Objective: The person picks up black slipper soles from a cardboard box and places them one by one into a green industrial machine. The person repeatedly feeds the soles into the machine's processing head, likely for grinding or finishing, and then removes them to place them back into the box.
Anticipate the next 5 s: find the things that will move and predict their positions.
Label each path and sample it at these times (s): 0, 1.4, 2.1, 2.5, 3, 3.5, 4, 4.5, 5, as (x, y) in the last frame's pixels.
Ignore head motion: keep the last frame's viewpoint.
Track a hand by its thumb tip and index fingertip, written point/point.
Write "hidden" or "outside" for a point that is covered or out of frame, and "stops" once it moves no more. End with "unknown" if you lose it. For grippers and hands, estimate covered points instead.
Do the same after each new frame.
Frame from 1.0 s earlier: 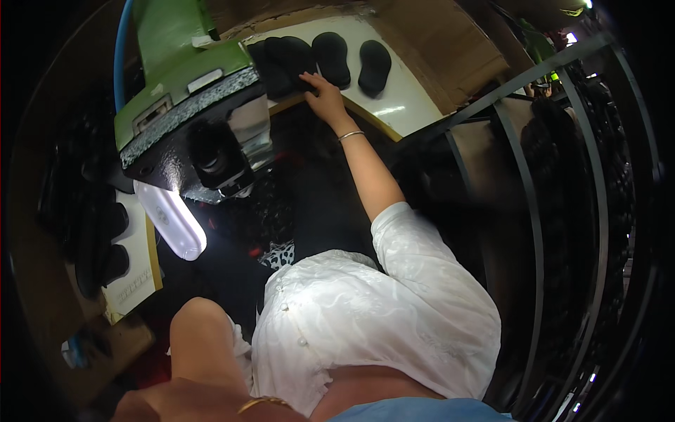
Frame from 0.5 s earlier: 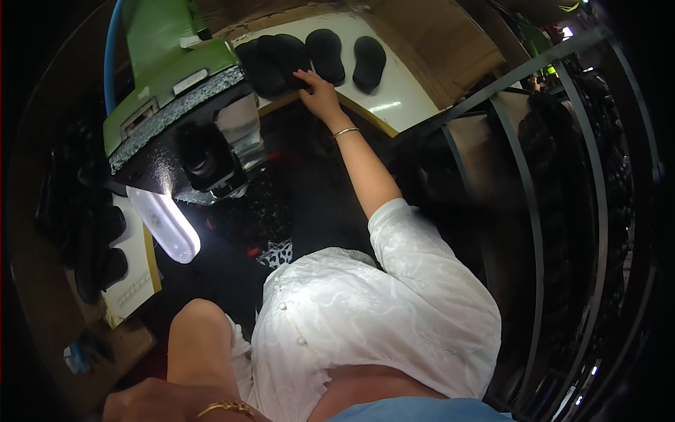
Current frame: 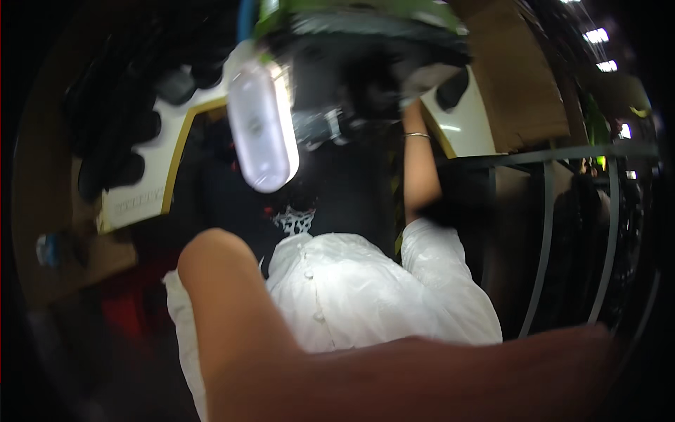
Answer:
black slipper sole: (137, 128) (137, 128) (129, 137) (262, 175) (326, 185) (345, 168) (310, 176) (345, 173) (306, 168)
right hand: (389, 80)/(392, 63) (380, 78)/(389, 65) (341, 137)/(342, 123) (310, 205)/(316, 165) (308, 225)/(305, 205) (392, 159)/(392, 133) (308, 171)/(318, 124) (373, 198)/(371, 187) (339, 169)/(338, 139)

